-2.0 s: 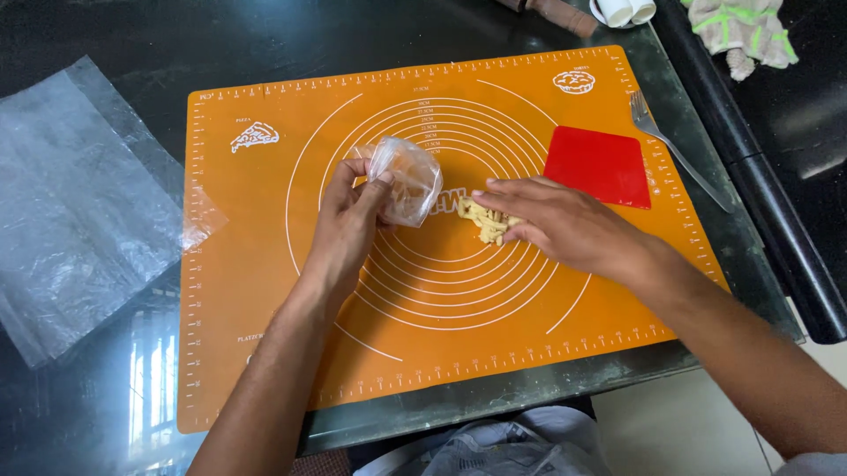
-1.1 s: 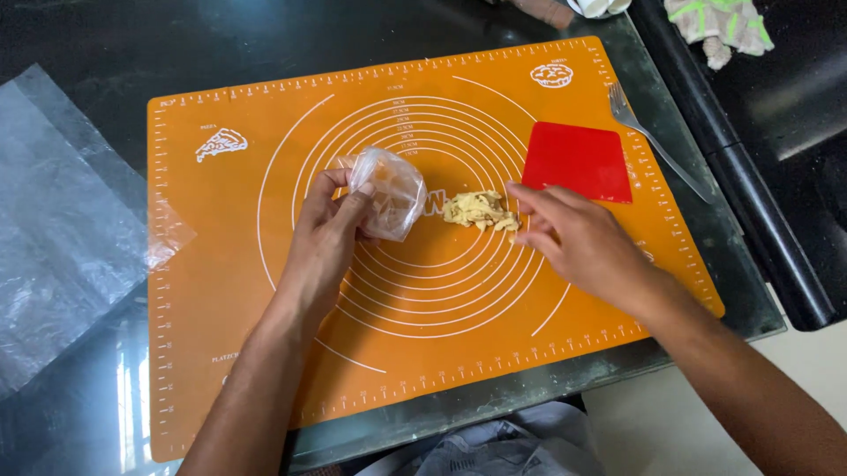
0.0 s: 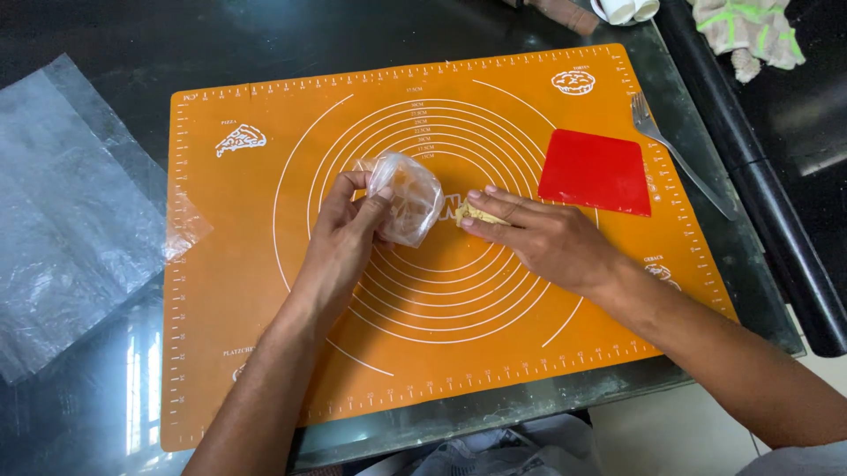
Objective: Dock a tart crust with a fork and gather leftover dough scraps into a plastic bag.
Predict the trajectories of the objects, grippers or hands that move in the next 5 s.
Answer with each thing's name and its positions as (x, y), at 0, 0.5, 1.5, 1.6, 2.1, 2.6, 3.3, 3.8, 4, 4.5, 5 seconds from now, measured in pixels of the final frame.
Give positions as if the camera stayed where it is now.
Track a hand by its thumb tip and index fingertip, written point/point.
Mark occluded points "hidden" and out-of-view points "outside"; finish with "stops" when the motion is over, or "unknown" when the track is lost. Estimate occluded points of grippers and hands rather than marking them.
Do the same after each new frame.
small clear plastic bag: (406, 200) (399, 193) (412, 183) (405, 175) (378, 169) (327, 162) (359, 174) (365, 191) (369, 188) (364, 149) (369, 165)
yellow dough scraps: (476, 213) (464, 173) (438, 197) (427, 187) (395, 169) (332, 157) (361, 173) (371, 200) (370, 190) (369, 197) (393, 229)
left hand: (387, 189)/(385, 189) (381, 190)/(376, 186) (407, 205)/(411, 184) (397, 198)/(401, 174) (377, 192)/(369, 157) (283, 159)/(287, 137) (318, 167)/(324, 148) (333, 175)/(345, 157) (334, 174)/(343, 152) (313, 113)/(298, 83) (328, 214)/(399, 154)
right hand: (503, 225)/(468, 219) (481, 183)/(465, 165) (440, 180)/(420, 182) (432, 186)/(412, 180) (408, 154)/(388, 153) (517, 228)/(512, 212) (438, 154)/(438, 149) (371, 189)/(368, 185) (392, 176)/(394, 168) (387, 115)/(404, 102) (363, 99)/(364, 106)

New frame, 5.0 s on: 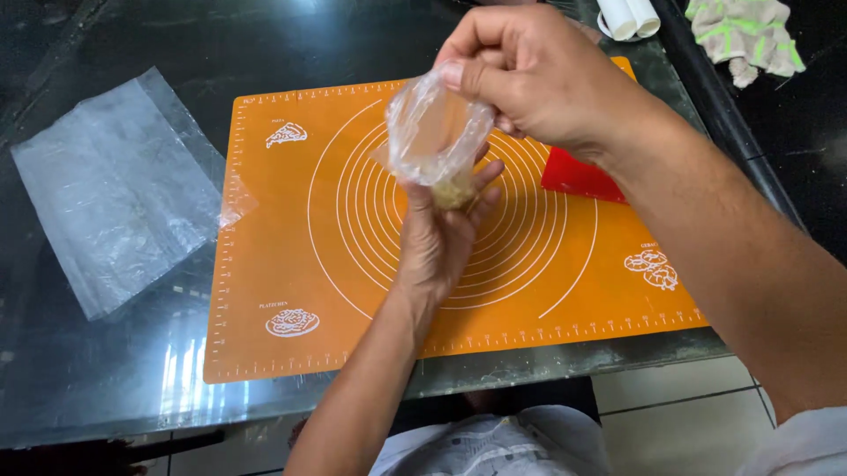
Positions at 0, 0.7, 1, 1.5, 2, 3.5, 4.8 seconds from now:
small clear plastic bag: (438, 136) (474, 122) (467, 155) (504, 160) (462, 151) (551, 106) (497, 114)
yellow dough scraps: (451, 192) (421, 153) (426, 163) (418, 179) (365, 177) (467, 182) (520, 194)
left hand: (404, 171)/(455, 138) (440, 139)/(457, 139) (455, 146)/(468, 151) (448, 163)/(454, 165) (386, 150)/(396, 159) (511, 180)/(474, 141) (530, 229)/(514, 163)
right hand: (443, 79)/(442, 86) (528, 75)/(526, 78) (513, 157)/(511, 135) (501, 183)/(479, 158) (753, 16)/(765, 13) (484, 138)/(473, 143) (503, 132)/(499, 147)

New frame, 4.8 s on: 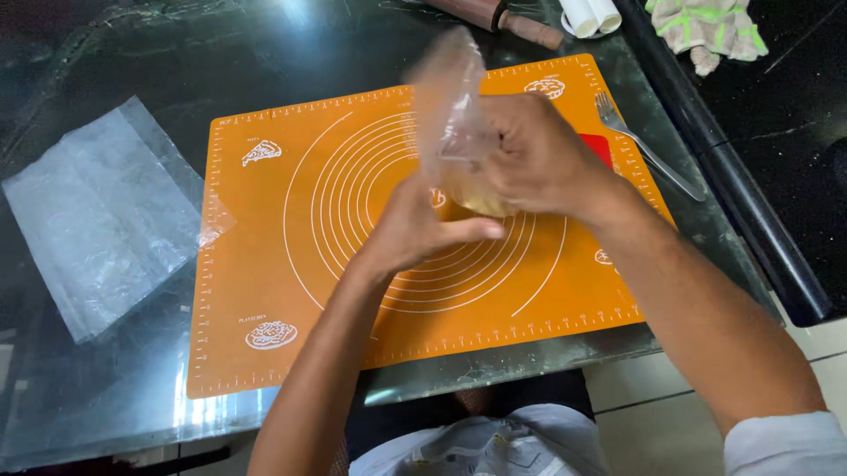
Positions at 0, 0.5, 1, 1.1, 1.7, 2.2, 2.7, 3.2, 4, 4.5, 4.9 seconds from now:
small clear plastic bag: (453, 126) (499, 140) (517, 138) (516, 139) (527, 149) (467, 127) (590, 184) (496, 219) (482, 116) (493, 130) (434, 144)
yellow dough scraps: (483, 201) (490, 251) (491, 269) (497, 271) (476, 255) (442, 251) hidden hidden (521, 220) (503, 248) (486, 262)
left hand: (498, 234)/(479, 171) (488, 220)/(513, 233) (473, 220)/(487, 256) (480, 227)/(486, 260) (440, 210)/(478, 241) (427, 216)/(437, 238) (473, 248)/(476, 266) (471, 207)/(470, 215) (496, 204)/(515, 193) (490, 212)/(506, 215) (464, 228)/(481, 236)
right hand: (456, 144)/(457, 158) (498, 110)/(488, 137) (518, 106)/(505, 125) (516, 108)/(504, 132) (541, 107)/(526, 135) (542, 180)/(575, 108) (494, 241)/(500, 234) (506, 224)/(498, 207) (512, 229)/(535, 199) (505, 247)/(517, 212) (551, 248)/(553, 223)

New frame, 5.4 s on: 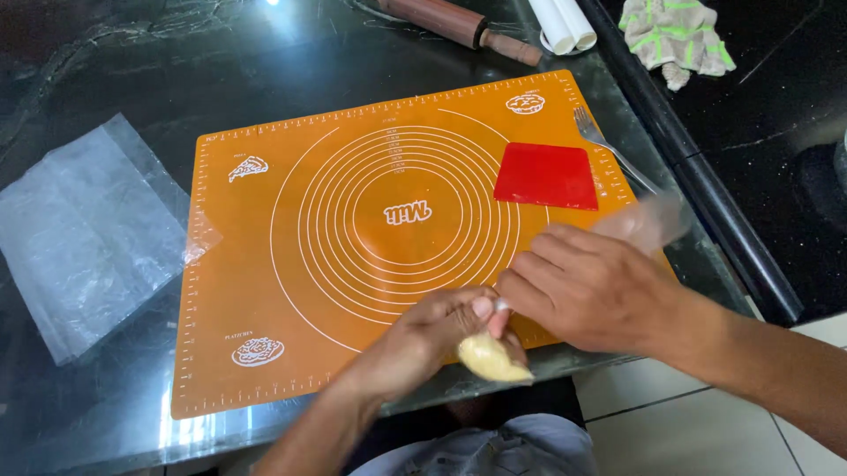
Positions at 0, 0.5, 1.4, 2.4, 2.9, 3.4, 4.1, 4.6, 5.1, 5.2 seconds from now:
small clear plastic bag: (503, 307) (514, 297) (530, 261) (572, 337) (483, 306) (510, 287) (476, 279) (465, 274) (470, 268) (473, 270)
yellow dough scraps: (491, 358) (510, 321) (545, 253) (521, 339) (507, 317) (506, 314) (491, 288) (482, 293) stops
left hand: (491, 303)/(498, 334) (462, 300)/(475, 280) (516, 265)/(517, 254) (527, 311)/(518, 297) (504, 304)/(483, 280) (493, 288)/(500, 261) (473, 253)/(469, 248) (484, 249)/(477, 246) stops
right hand: (518, 301)/(525, 286) (541, 299)/(552, 336) (550, 275)/(547, 268) (533, 302)/(540, 301) (510, 292)/(517, 282) (509, 275)/(526, 260) (497, 256)/(487, 234) (484, 261)/(493, 246) (492, 253)/(494, 240) (493, 250)/(496, 244)

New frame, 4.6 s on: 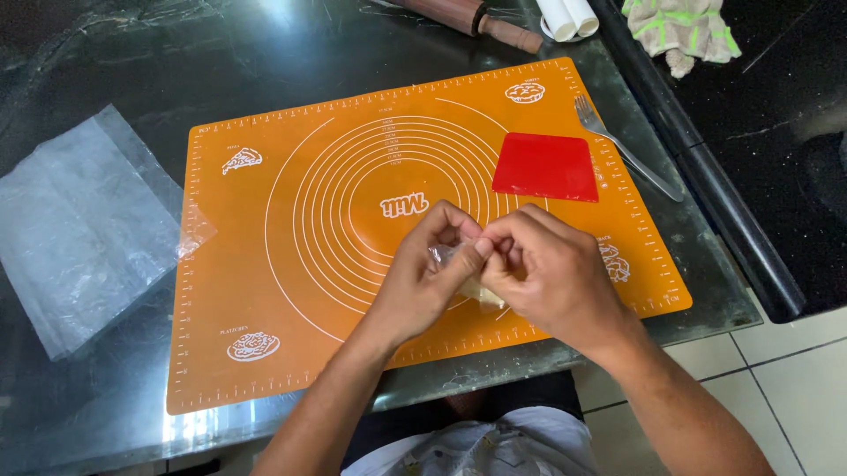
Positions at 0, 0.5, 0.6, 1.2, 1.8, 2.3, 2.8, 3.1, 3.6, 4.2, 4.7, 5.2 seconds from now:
small clear plastic bag: (466, 271) (473, 265) (475, 268) (489, 271) (501, 238) (519, 232) (519, 151) (640, 42) (626, 70) stops
yellow dough scraps: (484, 292) (486, 292) (483, 295) (487, 294) (487, 289) (495, 315) (531, 213) (636, 103) (621, 104) stops
red dough scraper: (545, 167) (545, 167) (545, 167) (545, 167) (545, 167) (545, 167) (545, 167) (545, 167) (545, 167) (551, 183) (512, 94) (502, 126)
left hand: (485, 246)/(477, 241) (481, 246)/(472, 243) (479, 246)/(473, 244) (484, 247)/(479, 246) (483, 234)/(510, 239) (498, 275)/(493, 294) (488, 211)/(491, 182) (423, 190)/(428, 172) (403, 190)/(402, 169) (191, 348)/(133, 343) (216, 368)/(175, 384) (222, 371)/(179, 383)
right hand: (485, 257)/(494, 242) (494, 250)/(495, 237) (495, 246)/(498, 240) (499, 242)/(502, 243) (508, 237)/(507, 223) (513, 239)/(509, 226) (503, 237)/(491, 218) (620, 111)/(635, 99) (626, 155)/(643, 150) (562, 195)/(570, 154) (548, 103)/(539, 90) (558, 128)/(535, 115)

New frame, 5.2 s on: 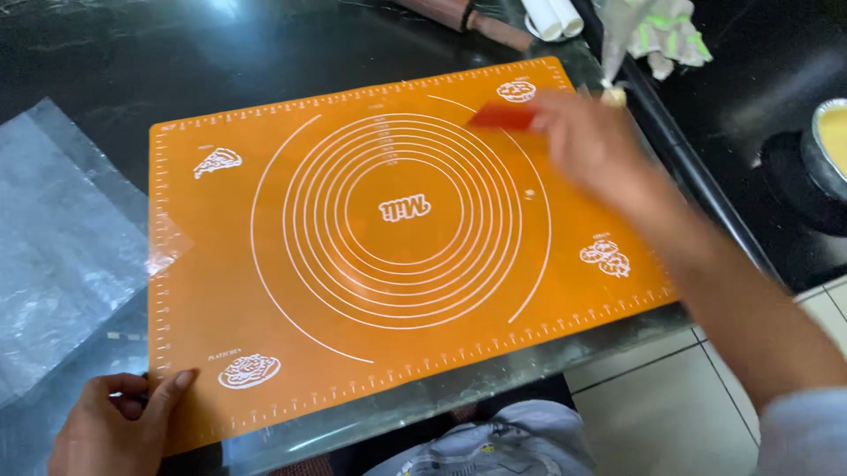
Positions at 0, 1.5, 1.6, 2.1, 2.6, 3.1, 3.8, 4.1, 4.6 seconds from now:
red dough scraper: (507, 116) (590, 242) (593, 258) (618, 240) (377, 289) (690, 235) (372, 280) (529, 225) (650, 267)
orange silicone baking mat: (406, 222) hidden hidden (414, 208) (423, 215) (420, 217) (423, 227) (416, 221) (414, 217)
right hand: (558, 120)/(534, 106) (651, 247)/(617, 231) (655, 259)/(632, 241) (641, 233)/(638, 221) (403, 277)/(409, 260) (704, 230)/(711, 217) (406, 259)/(409, 235) (557, 220)/(555, 194) (675, 258)/(680, 240)

